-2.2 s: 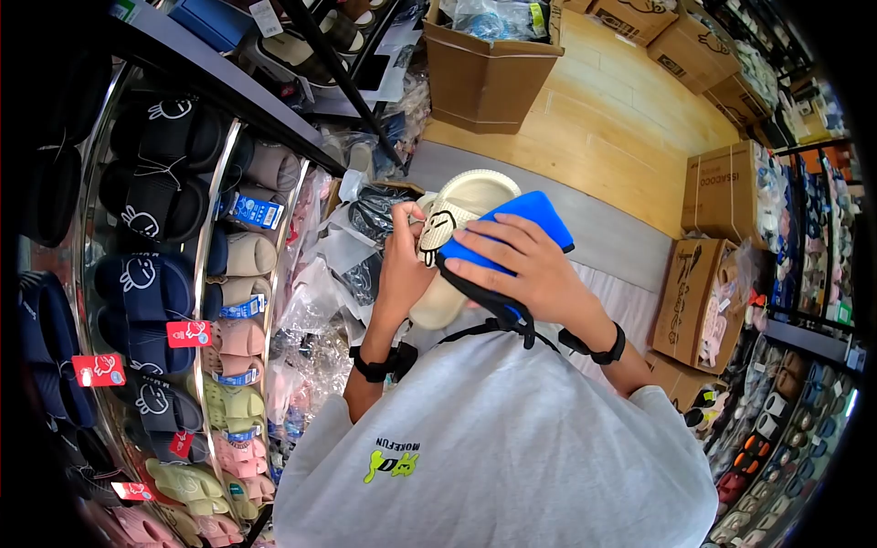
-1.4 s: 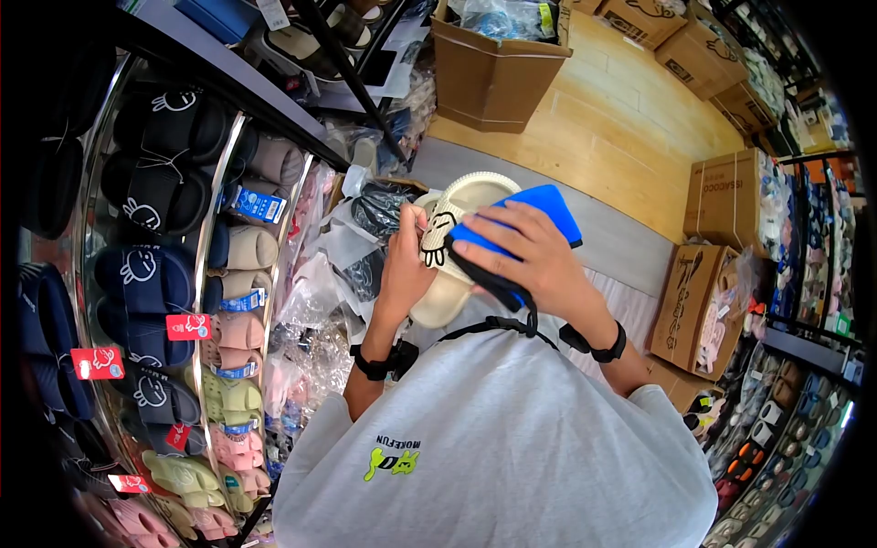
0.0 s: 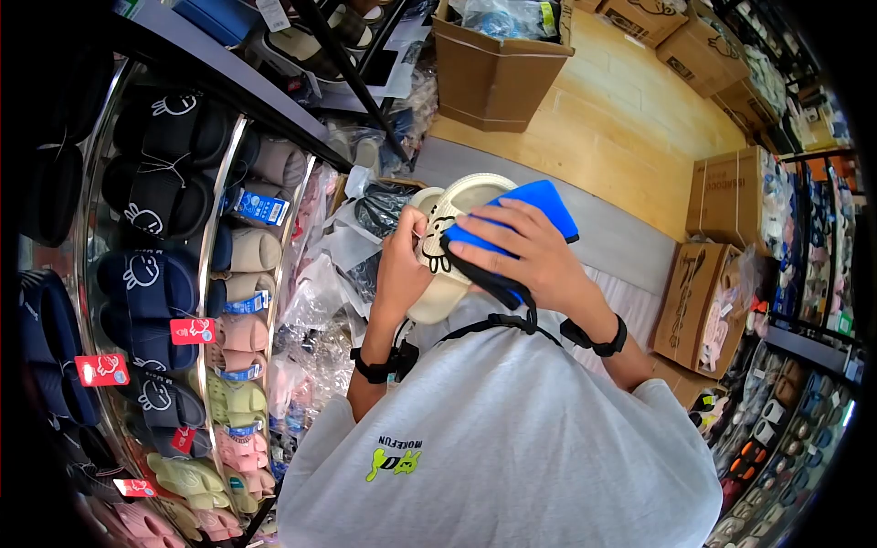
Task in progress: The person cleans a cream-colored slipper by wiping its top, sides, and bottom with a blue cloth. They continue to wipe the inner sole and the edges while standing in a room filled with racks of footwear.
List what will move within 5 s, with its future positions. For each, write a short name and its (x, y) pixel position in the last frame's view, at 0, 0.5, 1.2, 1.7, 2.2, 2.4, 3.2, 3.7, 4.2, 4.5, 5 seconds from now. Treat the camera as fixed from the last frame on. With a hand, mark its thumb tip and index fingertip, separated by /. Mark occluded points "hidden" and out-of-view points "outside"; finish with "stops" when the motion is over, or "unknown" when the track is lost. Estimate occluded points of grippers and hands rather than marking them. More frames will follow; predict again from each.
pair of cream bunny slippers: (444, 236) (453, 234) (459, 232) (461, 229) (450, 232) (448, 231) (455, 226) (454, 224) (450, 226) (445, 230) (438, 231)
blue cloth with black trim: (510, 236) (518, 236) (527, 238) (524, 247) (518, 241) (515, 239) (517, 241) (522, 228) (519, 236) (513, 229) (502, 237)
left hand: (444, 239)/(419, 230) (444, 238)/(426, 226) (452, 235)/(432, 223) (459, 233)/(438, 218) (455, 241)/(432, 202) (448, 241)/(439, 184) (456, 231)/(441, 179) (454, 225)/(441, 180) (455, 228)/(444, 191) (447, 231)/(433, 195) (443, 234)/(433, 196)
right hand: (478, 269)/(456, 234) (493, 267)/(464, 240) (487, 274)/(473, 235) (484, 286)/(469, 247) (476, 283)/(459, 239) (476, 277)/(458, 234) (479, 291)/(460, 252) (483, 273)/(468, 229) (476, 275)/(460, 232) (478, 263)/(458, 224) (464, 280)/(447, 237)

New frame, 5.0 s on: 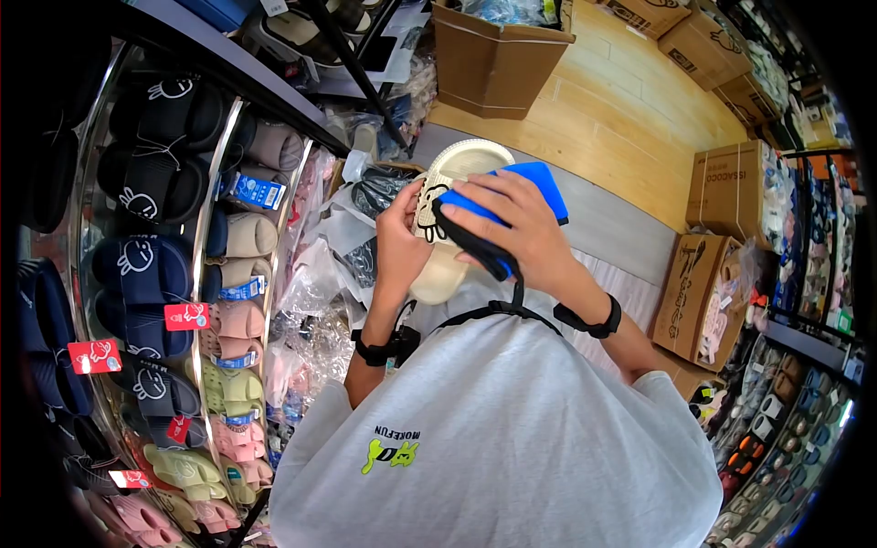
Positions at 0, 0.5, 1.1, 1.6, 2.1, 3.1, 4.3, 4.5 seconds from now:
blue cloth with black trim: (502, 214) (499, 229) (518, 221) (513, 223) (497, 242) (502, 213) (514, 226) (522, 222)
left hand: (441, 214)/(431, 176) (447, 217)/(442, 172) (452, 221)/(444, 179) (454, 224)/(445, 179) (447, 227)/(431, 180) (436, 216)/(419, 162) (445, 221)/(439, 173) (449, 224)/(441, 175)
right hand: (462, 259)/(445, 214) (463, 279)/(441, 237) (481, 268)/(461, 225) (472, 268)/(453, 224) (461, 288)/(437, 251) (468, 253)/(445, 216) (479, 263)/(458, 227) (481, 255)/(467, 213)

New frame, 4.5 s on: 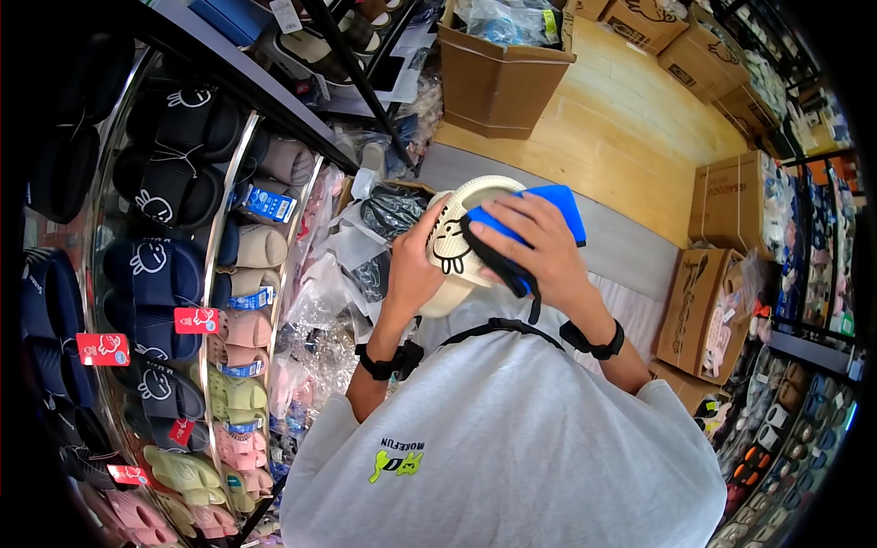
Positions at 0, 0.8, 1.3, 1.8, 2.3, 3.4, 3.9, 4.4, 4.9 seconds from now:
pair of cream bunny slippers: (452, 236) (459, 229) (464, 226) (467, 223) (463, 229) (456, 231) stops
blue cloth with black trim: (523, 234) (530, 239) (521, 248) (528, 239) (530, 237) (503, 257) (520, 235) (523, 237) (518, 246)
left hand: (454, 238)/(447, 191) (461, 231)/(455, 186) (460, 233)/(461, 188) (465, 229)/(466, 186) (459, 231)/(461, 187) (454, 237)/(453, 195) stops
right hand: (485, 267)/(471, 226) (487, 274)/(474, 236) (488, 285)/(470, 250) (487, 281)/(471, 242) (492, 267)/(478, 225) (472, 298)/(447, 271) (483, 274)/(462, 236) (483, 272)/(468, 229) (483, 279)/(467, 242)

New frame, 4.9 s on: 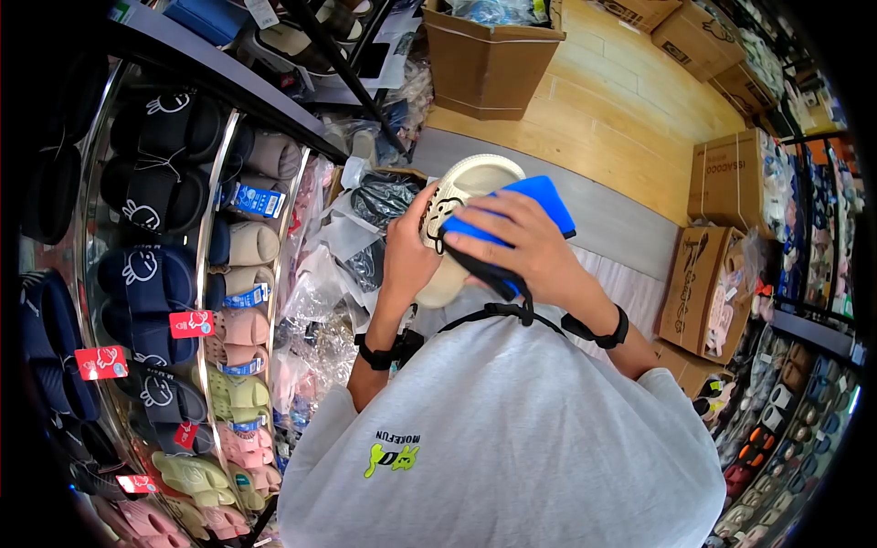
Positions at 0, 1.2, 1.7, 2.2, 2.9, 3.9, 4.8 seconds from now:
pair of cream bunny slippers: (444, 218) (450, 215) (448, 217) (448, 220) (436, 207) (446, 221) (465, 219)
blue cloth with black trim: (508, 230) (501, 243) (508, 227) (517, 216) (498, 222) (514, 218) (533, 234)
left hand: (448, 222)/(441, 178) (451, 224)/(442, 178) (449, 223)/(440, 180) (443, 219)/(438, 180) (437, 211)/(428, 169) (442, 222)/(435, 179) (466, 218)/(463, 172)
right hand: (474, 266)/(453, 229) (470, 289)/(445, 259) (477, 270)/(453, 235) (482, 256)/(462, 215) (464, 262)/(441, 223) (477, 253)/(457, 214) (491, 269)/(479, 228)

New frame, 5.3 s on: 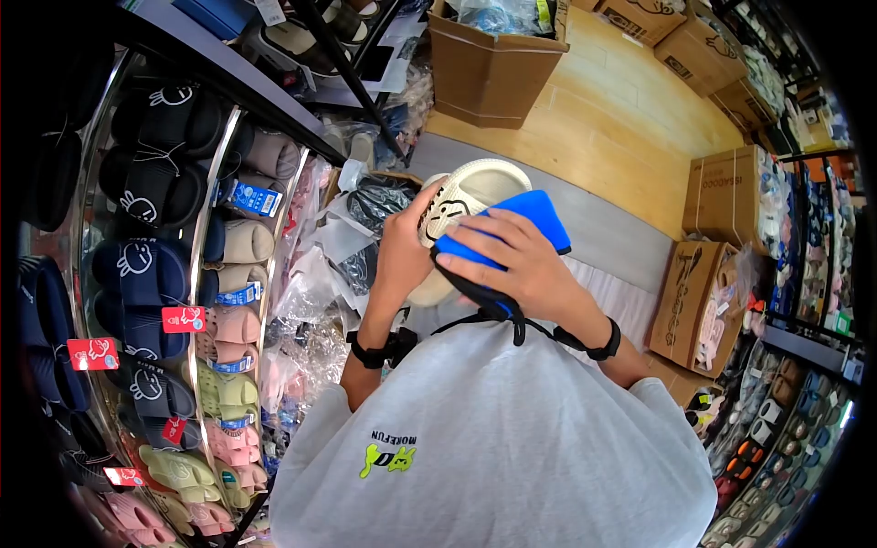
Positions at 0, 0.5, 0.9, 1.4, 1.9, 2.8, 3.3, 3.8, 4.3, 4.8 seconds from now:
pair of cream bunny slippers: (448, 218) (445, 217) (445, 213) (433, 217) (430, 218) (434, 214) (440, 215) (439, 217) stops
blue cloth with black trim: (502, 247) (496, 242) (494, 239) (491, 231) (489, 229) (491, 231) (489, 236) (501, 225) (498, 223) (488, 237)
left hand: (448, 223)/(446, 175) (442, 225)/(441, 176) (445, 224)/(443, 176) (431, 227)/(429, 181) (432, 227)/(428, 183) (436, 222)/(429, 181) (436, 221)/(430, 182) (439, 221)/(431, 181) (434, 222)/(425, 182) (429, 217)/(422, 176)
right hand: (465, 286)/(442, 250) (461, 284)/(438, 245) (460, 284)/(435, 249) (462, 263)/(434, 232) (454, 267)/(427, 234) (457, 265)/(431, 230) (462, 270)/(432, 242) (464, 266)/(447, 228) (466, 254)/(442, 219) (455, 271)/(431, 240)

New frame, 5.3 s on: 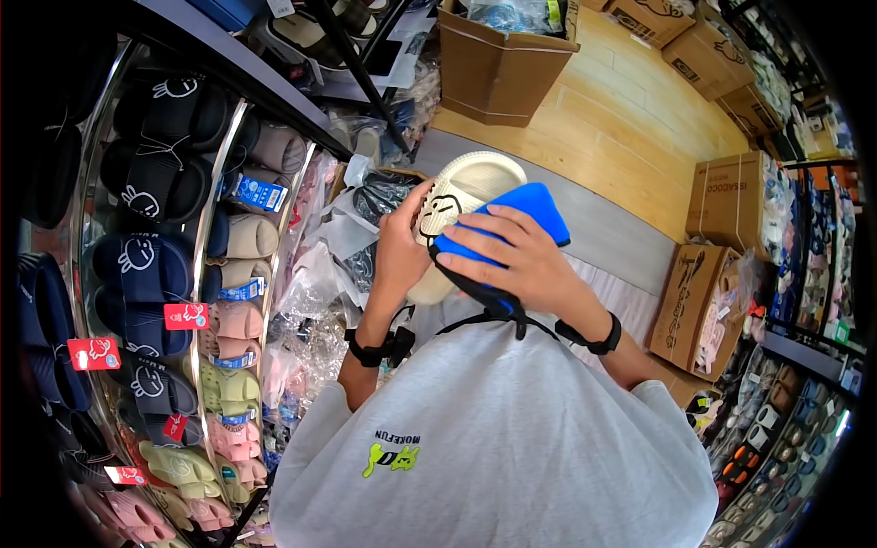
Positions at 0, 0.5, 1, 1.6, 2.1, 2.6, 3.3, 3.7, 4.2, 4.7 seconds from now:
blue cloth with black trim: (500, 241) (518, 224) (518, 228) (511, 239) (516, 237) (511, 248) (517, 242) (511, 243) (503, 251) (516, 240)
left hand: (442, 219)/(437, 176) (445, 216)/(436, 175) (443, 216)/(438, 177) (444, 220)/(437, 179) (447, 221)/(441, 178) (454, 222)/(451, 180) (454, 227)/(451, 186) stops
right hand: (472, 274)/(445, 249) (488, 248)/(464, 216) (477, 255)/(465, 218) (481, 271)/(454, 246) (478, 269)/(459, 232) (473, 275)/(453, 242) (476, 271)/(459, 233) (474, 273)/(456, 237) (473, 285)/(446, 260) (479, 275)/(458, 239)

